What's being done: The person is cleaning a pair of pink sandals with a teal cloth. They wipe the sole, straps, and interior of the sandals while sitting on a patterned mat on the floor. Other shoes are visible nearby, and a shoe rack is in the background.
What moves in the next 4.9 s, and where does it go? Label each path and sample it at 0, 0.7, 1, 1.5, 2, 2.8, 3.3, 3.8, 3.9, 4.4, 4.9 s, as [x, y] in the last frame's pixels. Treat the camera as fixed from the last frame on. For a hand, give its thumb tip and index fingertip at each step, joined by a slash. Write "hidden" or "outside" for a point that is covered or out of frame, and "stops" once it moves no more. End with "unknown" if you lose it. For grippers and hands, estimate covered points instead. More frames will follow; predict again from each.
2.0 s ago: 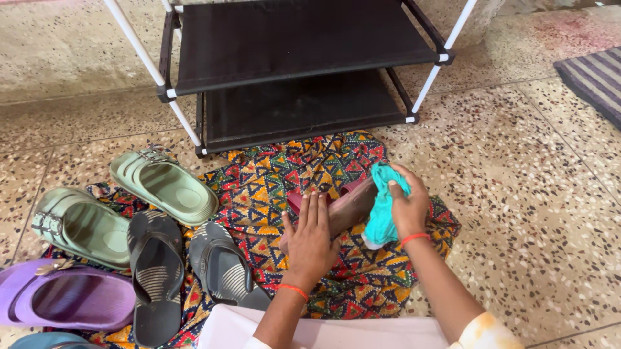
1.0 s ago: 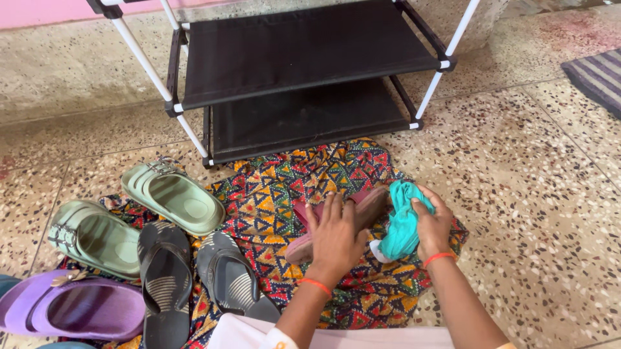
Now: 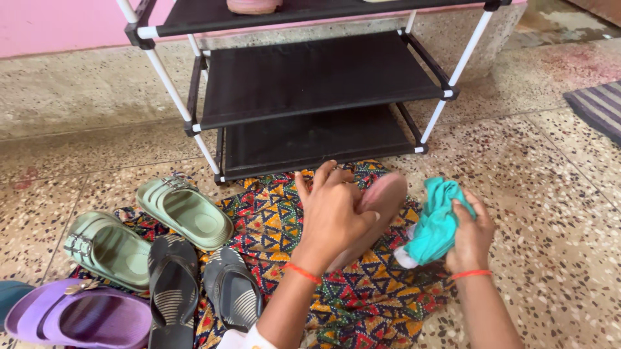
pink sandal: [367, 218] [355, 254] [354, 231] [341, 239] [335, 230] [352, 234] [340, 238] [340, 231] [340, 232] [345, 230] [339, 230]
teal cloth: [433, 223] [351, 196] [380, 205] [353, 206] [376, 259] [386, 221] [355, 208] [372, 251] [381, 258] [368, 210] [370, 252]
left hand: [369, 219]/[357, 209] [361, 228]/[356, 209] [358, 239]/[349, 214] [346, 235]/[339, 208] [327, 228]/[311, 207] [348, 242]/[341, 216] [346, 238]/[343, 214] [338, 234]/[326, 206] [338, 233]/[326, 209] [348, 237]/[339, 211] [339, 233]/[327, 211]
right hand: [455, 202]/[460, 187] [338, 212]/[336, 186] [378, 176]/[381, 156] [351, 211]/[351, 191] [366, 241]/[363, 223] [379, 188]/[377, 169] [352, 192]/[353, 171] [370, 221]/[370, 206] [371, 228]/[369, 213] [370, 193]/[374, 172] [367, 239]/[365, 221]

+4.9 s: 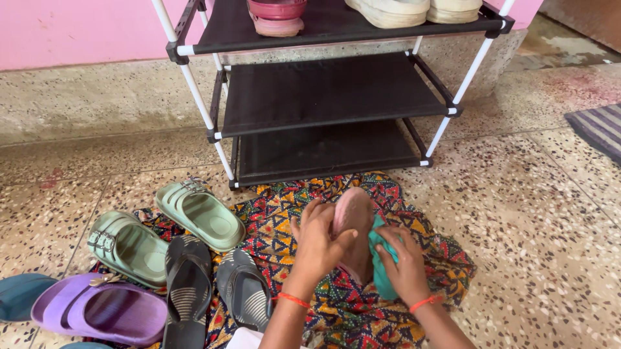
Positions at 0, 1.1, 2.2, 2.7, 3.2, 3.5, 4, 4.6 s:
pink sandal: [354, 235] [356, 235] [343, 237] [346, 241] [349, 242] [345, 240] [338, 235] [347, 241]
teal cloth: [382, 257] [385, 237] [369, 227] [389, 271] [406, 248] [375, 225] [362, 253] [381, 277]
left hand: [354, 237]/[342, 216] [359, 229]/[340, 199] [347, 234]/[338, 204] [337, 231]/[325, 201] [345, 234]/[331, 202] [349, 235]/[337, 203] [338, 231]/[325, 203] [340, 231]/[325, 205]
right hand: [379, 245]/[378, 228] [386, 214]/[387, 196] [370, 206]/[372, 187] [378, 248]/[378, 236] [398, 222]/[398, 206] [380, 206]/[381, 186] [363, 238]/[372, 218] [387, 263]/[394, 247]

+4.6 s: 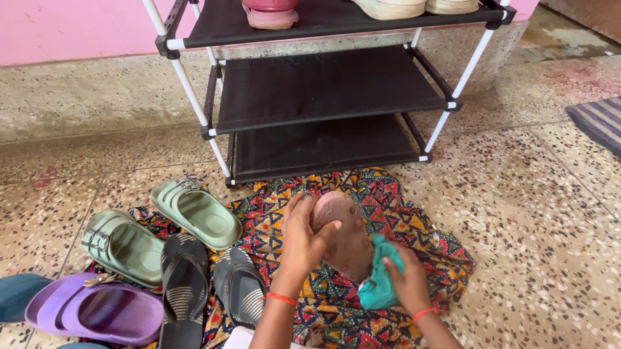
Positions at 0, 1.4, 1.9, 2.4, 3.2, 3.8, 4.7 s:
pink sandal: [344, 238] [338, 234] [354, 246] [352, 248] [365, 255] [387, 245] [380, 242]
teal cloth: [380, 273] [395, 261] [396, 251] [384, 251] [404, 253] [346, 236] [363, 254]
left hand: [337, 227]/[323, 201] [316, 222]/[298, 191] [331, 255]/[332, 230] [338, 257]/[338, 214] [344, 258]/[334, 241] [340, 254]/[330, 239] [342, 259]/[328, 226]
right hand: [386, 259]/[393, 243] [378, 262]/[384, 239] [392, 254]/[385, 231] [389, 264]/[376, 243] [396, 262]/[391, 226] [344, 253]/[344, 224] [368, 248]/[359, 228]

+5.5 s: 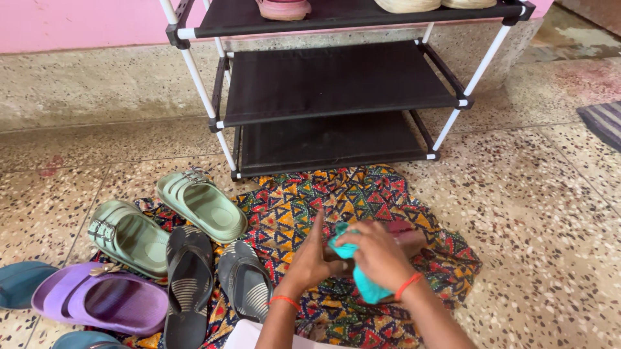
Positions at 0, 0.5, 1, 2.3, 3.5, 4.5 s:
pink sandal: [386, 240] [360, 257] [366, 218] [360, 224] stops
teal cloth: [357, 260] [393, 271] [407, 244] [331, 249] [334, 269] [347, 256]
left hand: [343, 269]/[317, 208] [346, 248]/[326, 233] [351, 248]/[360, 219] [337, 263]/[316, 227] [337, 264]/[305, 223] [321, 218]/[324, 225]
right hand: [359, 253]/[340, 242] [386, 251]/[368, 240] [410, 222]/[392, 203] [341, 268]/[328, 240] [350, 283]/[330, 258] [358, 240]/[350, 234]

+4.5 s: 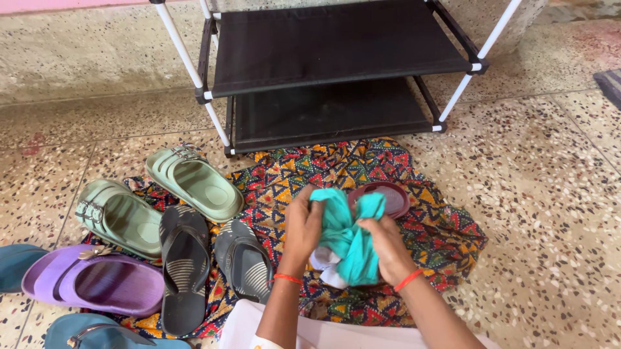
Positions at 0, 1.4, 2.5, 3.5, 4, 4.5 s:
teal cloth: [347, 236] [386, 206] [360, 229] [387, 213] [359, 222] [362, 210]
left hand: [320, 196]/[324, 203] [361, 235]/[367, 230] [354, 204]/[365, 186] [381, 223]/[392, 228] [353, 220]/[351, 192] [333, 195]/[360, 193]
right hand: [359, 219]/[351, 212] [408, 199]/[413, 165] [362, 239]/[358, 188] [387, 198]/[407, 179] [384, 218]/[369, 199] [356, 218]/[364, 181]

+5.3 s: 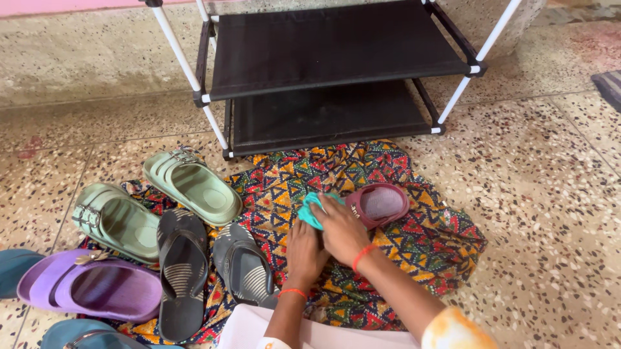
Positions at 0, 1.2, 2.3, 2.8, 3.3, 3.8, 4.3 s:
teal cloth: [316, 209] [308, 216] [321, 206] [313, 211] [333, 248] [339, 267] [315, 219]
right hand: [330, 227]/[314, 203] [307, 233]/[310, 203] [336, 217]/[320, 197] [324, 223]/[313, 201] [348, 271]/[328, 249] [350, 261]/[336, 252] [329, 243]/[316, 218]

